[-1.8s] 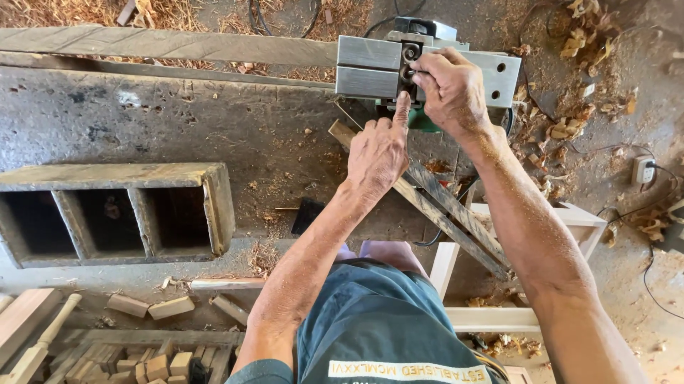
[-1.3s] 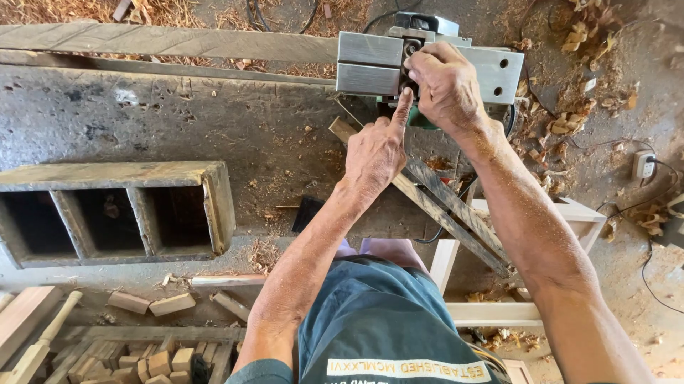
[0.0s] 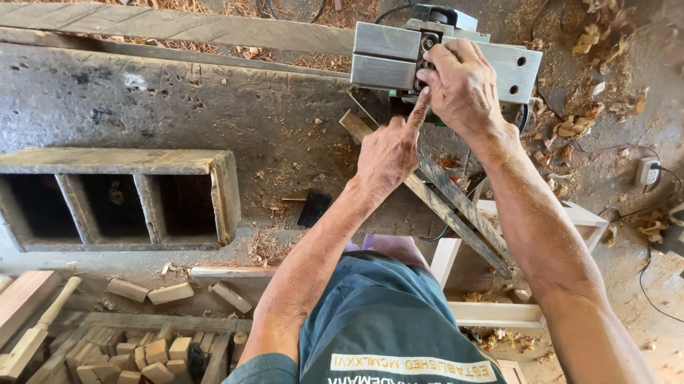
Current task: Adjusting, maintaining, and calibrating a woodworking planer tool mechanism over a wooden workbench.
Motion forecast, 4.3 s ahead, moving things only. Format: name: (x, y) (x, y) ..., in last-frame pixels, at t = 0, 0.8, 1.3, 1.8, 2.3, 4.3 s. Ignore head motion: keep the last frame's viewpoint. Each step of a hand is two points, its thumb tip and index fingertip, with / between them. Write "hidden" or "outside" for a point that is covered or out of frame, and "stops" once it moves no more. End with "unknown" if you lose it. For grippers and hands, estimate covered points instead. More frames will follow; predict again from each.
left hand: (406, 139)/(425, 88) (405, 142)/(424, 89) (406, 143)/(422, 88) (407, 140)/(422, 88) (407, 141)/(424, 87) (427, 26)/(409, 25)

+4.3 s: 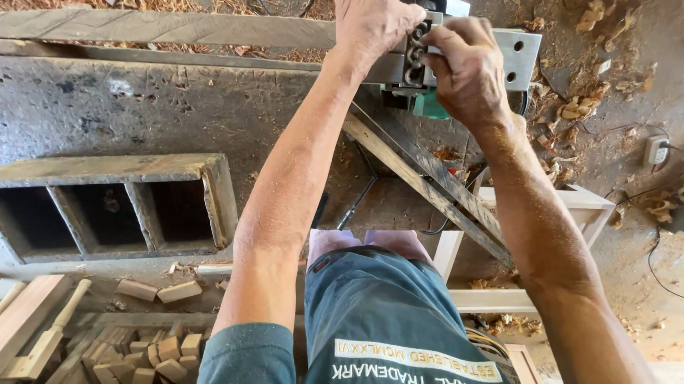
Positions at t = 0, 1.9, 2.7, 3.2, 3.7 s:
right hand: (425, 53)/(428, 43) (432, 58)/(432, 56) (462, 50)/(457, 44) (448, 46)/(450, 46) (420, 47)/(429, 37)

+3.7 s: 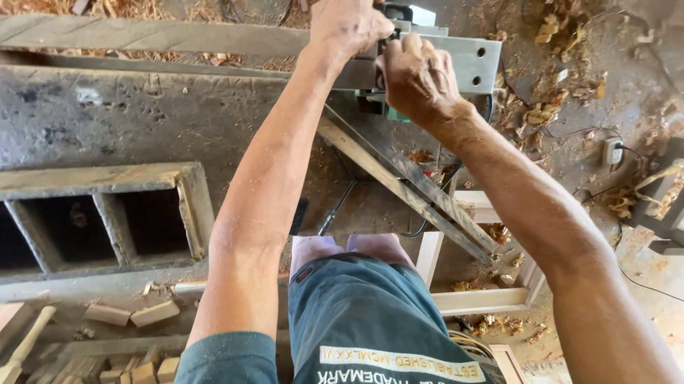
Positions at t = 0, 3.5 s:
left hand: (378, 21)/(371, 19) (346, 35)/(347, 31)
right hand: (388, 65)/(396, 55) (414, 42)/(419, 38)

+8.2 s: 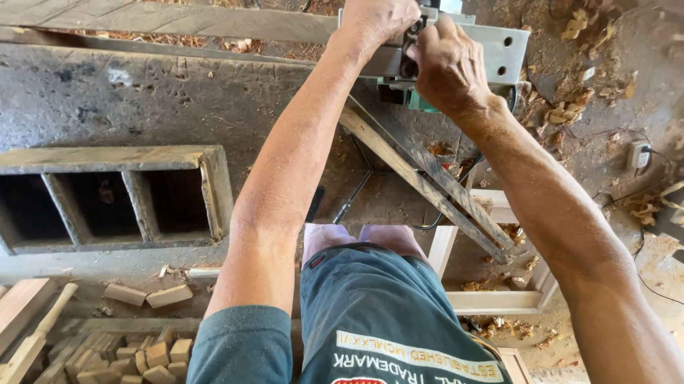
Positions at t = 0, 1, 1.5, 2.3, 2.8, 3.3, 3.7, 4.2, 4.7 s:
left hand: (398, 4)/(392, 14) (396, 7)/outside (391, 9)/(395, 1) (393, 4)/outside (393, 6)/outside (391, 8)/outside (400, 7)/outside (402, 7)/outside (405, 12)/outside
right hand: (419, 50)/(428, 48) (408, 44)/(418, 35) (427, 25)/(432, 30) (414, 44)/(414, 38) (415, 37)/(408, 31) (403, 41)/(415, 38) (409, 52)/(414, 37) stops

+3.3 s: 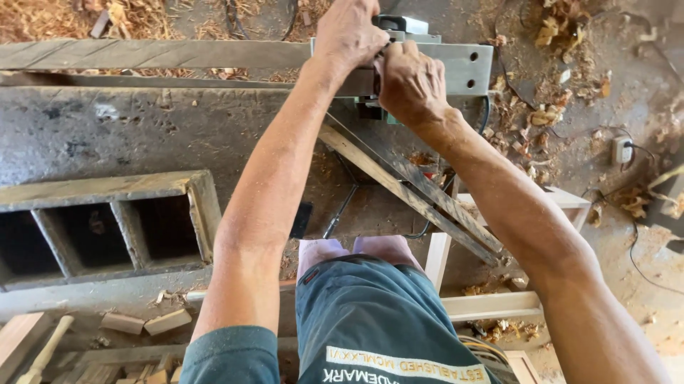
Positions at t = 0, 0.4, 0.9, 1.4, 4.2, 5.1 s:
left hand: (369, 34)/(371, 21) (377, 34)/(370, 11) (378, 33)/(373, 10) (382, 37)/(374, 16) (362, 38)/(361, 41) (366, 38)/(364, 24)
right hand: (382, 65)/(394, 61) (389, 75)/(392, 60) (393, 73)/(393, 62) (391, 74)/(393, 61) (395, 60)/(390, 59) (389, 77)/(386, 71)

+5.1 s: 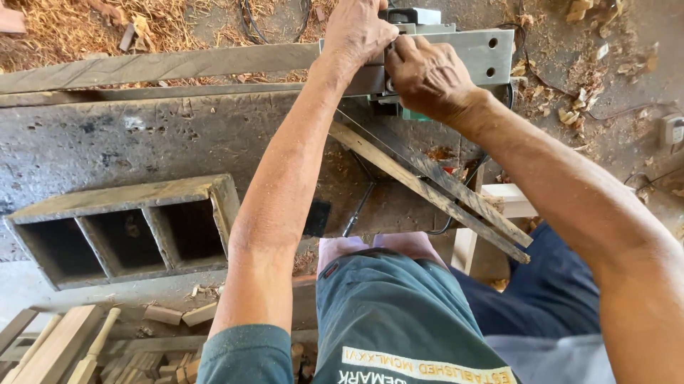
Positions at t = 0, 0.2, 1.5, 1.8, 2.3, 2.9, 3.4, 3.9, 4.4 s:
small metal blade-clamp bolt: hidden (393, 62) hidden hidden hidden (414, 61) stops
small metal blade-clamp bolt: hidden hidden hidden hidden hidden hidden hidden (341, 175) (434, 75)
left hand: (381, 27)/(379, 12) (383, 27)/(379, 10) (373, 28)/(371, 34) (380, 32)/(378, 34) (385, 22)/(380, 7) (379, 16)/(369, 1) (323, 181)/(317, 172) (335, 180)/(339, 173) (389, 143)/(380, 117)
right hand: (406, 66)/(403, 60) (410, 66)/(415, 78) (416, 59)/(406, 52) (408, 57)/(404, 49) (410, 45)/(404, 50) (414, 55)/(416, 55) (363, 207)/(365, 203) (343, 176)/(343, 174) (439, 70)/(439, 75)

